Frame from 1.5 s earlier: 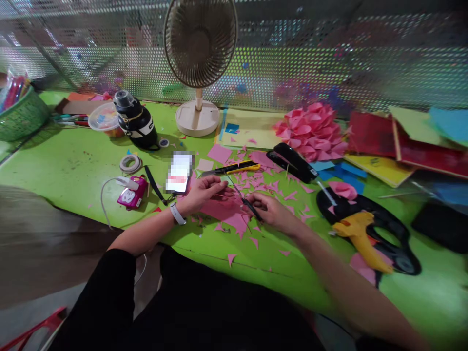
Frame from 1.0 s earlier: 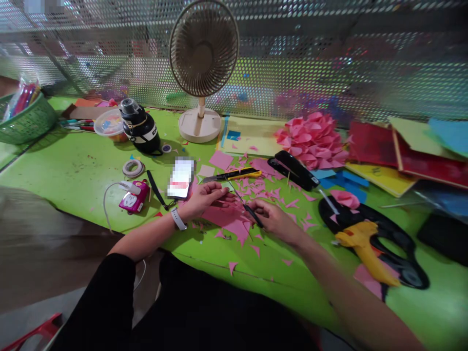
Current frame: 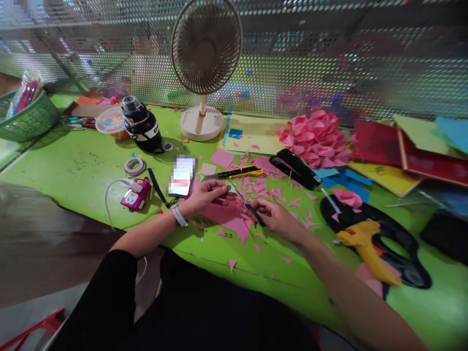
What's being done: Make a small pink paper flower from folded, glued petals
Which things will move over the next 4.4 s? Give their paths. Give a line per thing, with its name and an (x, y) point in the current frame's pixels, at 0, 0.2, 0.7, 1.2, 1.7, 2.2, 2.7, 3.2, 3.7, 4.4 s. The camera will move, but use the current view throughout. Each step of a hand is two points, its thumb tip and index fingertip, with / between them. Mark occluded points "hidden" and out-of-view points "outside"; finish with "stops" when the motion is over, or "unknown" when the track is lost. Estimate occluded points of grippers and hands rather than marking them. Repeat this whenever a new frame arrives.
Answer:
black-handled scissors: (247, 204) (247, 205) (247, 205) (248, 205) (246, 204) (246, 205) (247, 206) (248, 206) (261, 189) (261, 194)
small light green folded paper: (230, 186) (230, 188) (231, 190) (232, 192) (231, 191) (231, 192) (231, 192) (231, 192) (228, 184) (233, 195)
right hand: (242, 214)/(250, 214) (242, 214)/(250, 215) (243, 214)/(249, 215) (244, 214)/(249, 216) (243, 213)/(249, 216) (243, 212)/(249, 217) (245, 212)/(249, 217) (246, 211)/(249, 217) (259, 199)/(267, 200) (263, 203)/(272, 201)

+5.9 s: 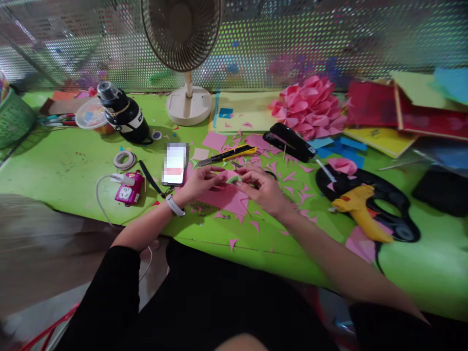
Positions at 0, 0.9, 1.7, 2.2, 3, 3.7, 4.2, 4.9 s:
small light green folded paper: (233, 178) (231, 184) (230, 181) (231, 182) (231, 180) (225, 168) (219, 158) (221, 167)
black stapler: (290, 142) (290, 142) (290, 142) (290, 142) (290, 142) (290, 142) (287, 138) (251, 202)
left hand: (227, 177)/(224, 174) (229, 185)/(232, 183) (231, 187)/(228, 184) (229, 183)/(226, 185) (228, 183)/(224, 182) (221, 171)/(216, 172) (212, 164)/(210, 164) (215, 171)/(213, 172)
right hand: (236, 183)/(240, 187) (233, 188)/(238, 190) (232, 185)/(239, 182) (234, 183)/(237, 177) (237, 181)/(239, 177) (242, 178)/(244, 180) (275, 143)/(282, 130) (258, 203)/(244, 192)

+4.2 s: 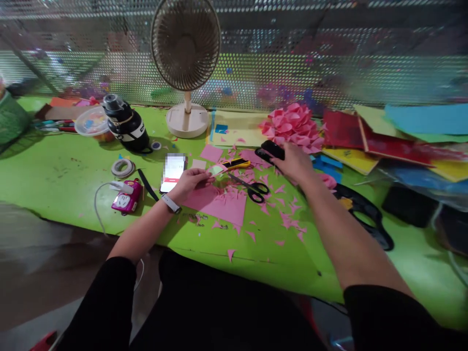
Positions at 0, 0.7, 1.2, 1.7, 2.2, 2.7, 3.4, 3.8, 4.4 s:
small light green folded paper: (217, 171) (219, 179) (229, 201) (229, 205) stops
black stapler: (278, 155) (248, 213) (250, 215) (252, 210) stops
left hand: (211, 176)/(209, 176) (213, 182)/(212, 183) (227, 201)/(224, 204) (228, 206)/(227, 206) stops
right hand: (267, 159)/(273, 148) (254, 214)/(241, 204) (254, 217)/(242, 205) (252, 213)/(242, 199) (248, 205)/(242, 188) (219, 178)/(218, 165) stops

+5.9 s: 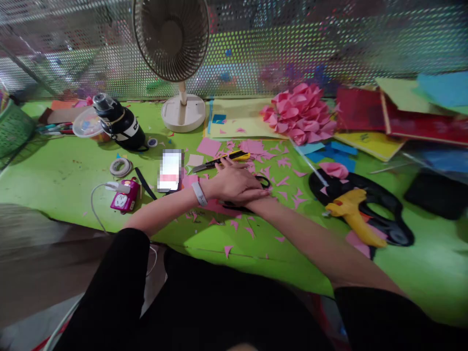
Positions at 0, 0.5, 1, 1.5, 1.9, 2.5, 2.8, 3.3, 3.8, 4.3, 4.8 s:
small light green folded paper: hidden hidden hidden hidden hidden (216, 174) (220, 175) (226, 178) (224, 174) stops
black stapler: hidden hidden (239, 207) (243, 203) (243, 204) (277, 164) (276, 165) (279, 168) stops
left hand: (267, 195)/(263, 195) (264, 194)/(255, 194) (256, 169)/(259, 175) (222, 193)/(221, 192) (224, 201)/(223, 198) (211, 176)/(210, 171) (215, 177)/(217, 170) (219, 178)/(222, 170) (221, 173)/(220, 168) stops

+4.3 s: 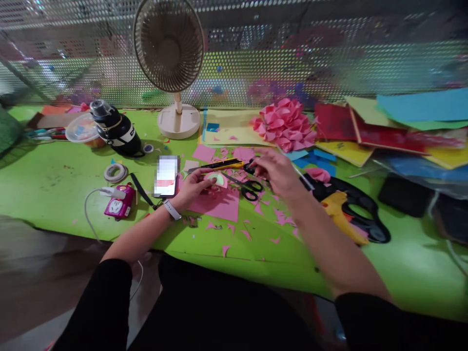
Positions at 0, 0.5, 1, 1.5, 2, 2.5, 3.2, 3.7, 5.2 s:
left hand: (216, 179)/(213, 172) (217, 180)/(214, 173) (218, 182)/(215, 177) (219, 183)/(217, 178) (222, 191)/(224, 179) (223, 197)/(221, 179) (219, 190)/(216, 172) (215, 192)/(222, 174) (217, 186)/(217, 181)
right hand: (255, 155)/(256, 143) (226, 184)/(222, 177) (224, 185)/(220, 181) (224, 188)/(221, 183) (226, 193)/(219, 186) (224, 196)/(218, 190) (223, 188)/(222, 176) (227, 186)/(224, 173) (225, 188)/(225, 180)

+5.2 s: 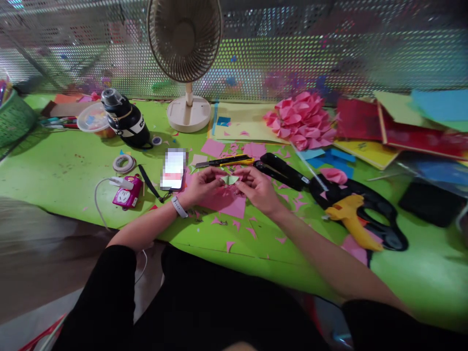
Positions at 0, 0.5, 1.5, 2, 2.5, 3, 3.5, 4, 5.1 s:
small light green folded paper: (230, 179) (229, 171) (229, 163) (227, 168) (230, 166) (231, 163) (230, 165) (226, 165) (225, 167)
left hand: (225, 181)/(225, 176) (226, 172)/(224, 166) (228, 162)/(224, 162) (226, 168)/(226, 165) (228, 171)/(228, 161) (221, 162)/(226, 153) (222, 164)/(223, 159) stops
right hand: (234, 183)/(234, 175) (233, 173)/(229, 170) (233, 164)/(231, 161) (232, 168)/(228, 166) (233, 167)/(230, 164) (235, 165)/(237, 162) (235, 165)/(235, 163) (241, 162)/(236, 154) (240, 164)/(234, 160)

